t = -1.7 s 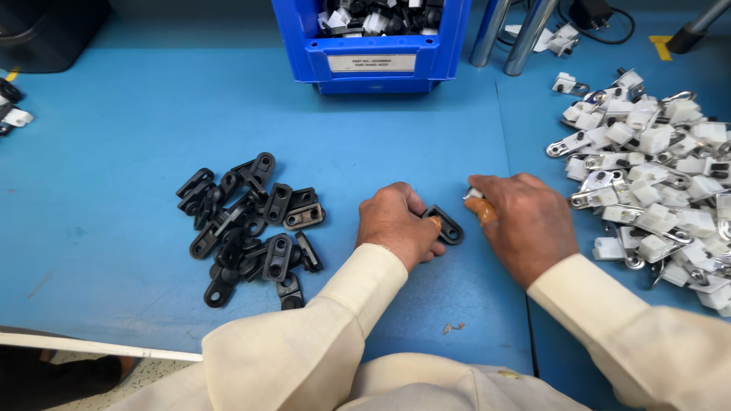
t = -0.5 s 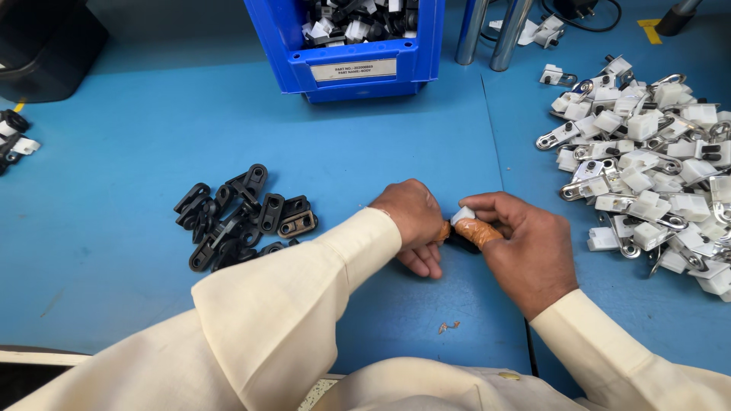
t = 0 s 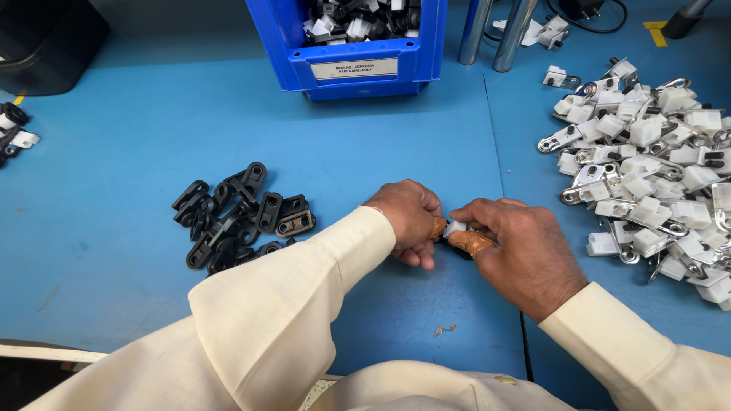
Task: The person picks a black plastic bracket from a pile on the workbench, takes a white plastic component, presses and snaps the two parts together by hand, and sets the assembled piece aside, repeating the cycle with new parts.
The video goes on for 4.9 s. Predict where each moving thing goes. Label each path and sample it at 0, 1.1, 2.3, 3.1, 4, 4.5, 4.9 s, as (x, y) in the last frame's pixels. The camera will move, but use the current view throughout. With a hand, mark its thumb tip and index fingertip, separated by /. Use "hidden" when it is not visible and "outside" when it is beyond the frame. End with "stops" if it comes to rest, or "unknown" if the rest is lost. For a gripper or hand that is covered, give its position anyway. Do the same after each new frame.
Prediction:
black plastic bracket: (455, 242) (460, 243) (457, 245) (449, 231) (444, 229) (444, 235) (436, 232)
white plastic component with metal plate: (456, 228) (462, 221) (461, 223) hidden hidden hidden (432, 222)
left hand: (426, 224)/(440, 230) (437, 232)/(443, 237) (442, 244)/(443, 245) (446, 251)/(445, 249) (466, 240)/(451, 257) (459, 252)/(456, 258) (425, 241)/(437, 249)
right hand: (480, 241)/(457, 213) (471, 224)/(457, 209) (468, 233)/(456, 220) (454, 220)/(460, 223) (474, 230)/(460, 214) (447, 220)/(458, 219) (469, 197)/(464, 217)

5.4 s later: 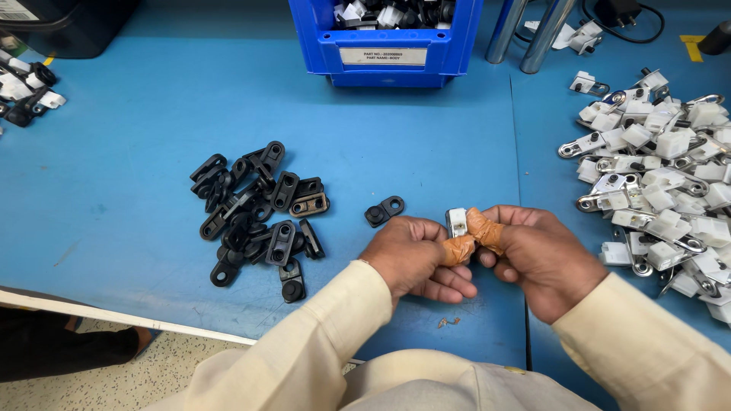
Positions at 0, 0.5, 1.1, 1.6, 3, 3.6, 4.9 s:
black plastic bracket: (452, 227) (450, 238) (447, 239) (452, 252) (461, 250) (461, 250) (482, 245)
white plastic component with metal plate: (458, 223) (455, 236) (452, 237) (456, 250) (466, 249) (468, 249) (485, 246)
left hand: (455, 248)/(465, 255) (460, 258)/(459, 267) (458, 262)/(461, 268) (448, 281)/(456, 286) (467, 273)/(462, 288) (464, 272)/(461, 286) (483, 248)/(486, 228)
right hand: (478, 231)/(474, 235) (466, 220)/(467, 243) (470, 217)/(466, 245) (470, 233)/(469, 251) (496, 252)/(481, 231) (494, 249)/(482, 238) (506, 248)/(495, 242)

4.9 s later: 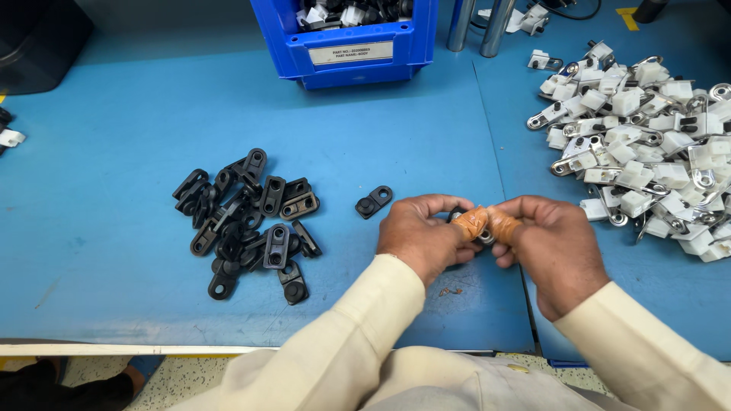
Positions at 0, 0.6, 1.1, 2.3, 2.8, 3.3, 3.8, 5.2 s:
black plastic bracket: (471, 225) (464, 215) (460, 211) (473, 198) (476, 187) (449, 184) (464, 194) (448, 210)
white plastic component with metal plate: (474, 225) (464, 214) (460, 213) (478, 202) (482, 189) (449, 184) (465, 194) (459, 208)
left hand: (473, 227)/(472, 208) (471, 221)/(469, 203) (465, 218)/(458, 205) (476, 218)/(453, 197) (476, 200)/(452, 180) (467, 189)/(452, 163) (469, 211)/(453, 184) (460, 218)/(447, 204)
right hand: (494, 224)/(482, 220) (494, 202)/(486, 208) (490, 199)/(485, 207) (506, 204)/(498, 191) (510, 203)/(501, 183) (480, 215)/(469, 207) (484, 202)/(470, 185) (487, 233)/(501, 195)

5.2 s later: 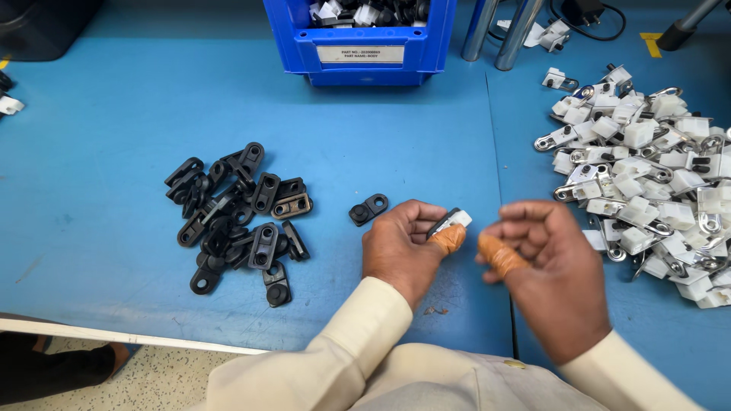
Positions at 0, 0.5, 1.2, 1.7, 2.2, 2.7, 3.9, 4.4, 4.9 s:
black plastic bracket: (444, 223) (453, 218) (439, 206) (379, 8) hidden hidden hidden hidden hidden
white plastic component with metal plate: (456, 221) (458, 214) (448, 201) (395, 2) hidden hidden hidden hidden hidden
black plastic bracket: (369, 209) (369, 209) (369, 209) (369, 209) (369, 209) (412, 232) (404, 251) (458, 229) (455, 231)
white plastic component with metal plate: hidden hidden hidden hidden hidden hidden (451, 196) (472, 206) (461, 211)
left hand: (455, 232)/(444, 216) (457, 228)/(447, 212) (441, 226)/(435, 218) (409, 247)/(402, 250) (344, 201)/(342, 206) (405, 229)/(403, 216) (395, 242)/(388, 240) (444, 218)/(432, 216) (433, 224)/(424, 230)
right hand: (481, 251)/(499, 214) (479, 228)/(492, 190) (463, 197)/(461, 192) (435, 15)/outside (394, 225)/(383, 184) (431, 224)/(422, 232) (444, 208)/(446, 181) (475, 221)/(477, 196) (463, 224)/(466, 197)

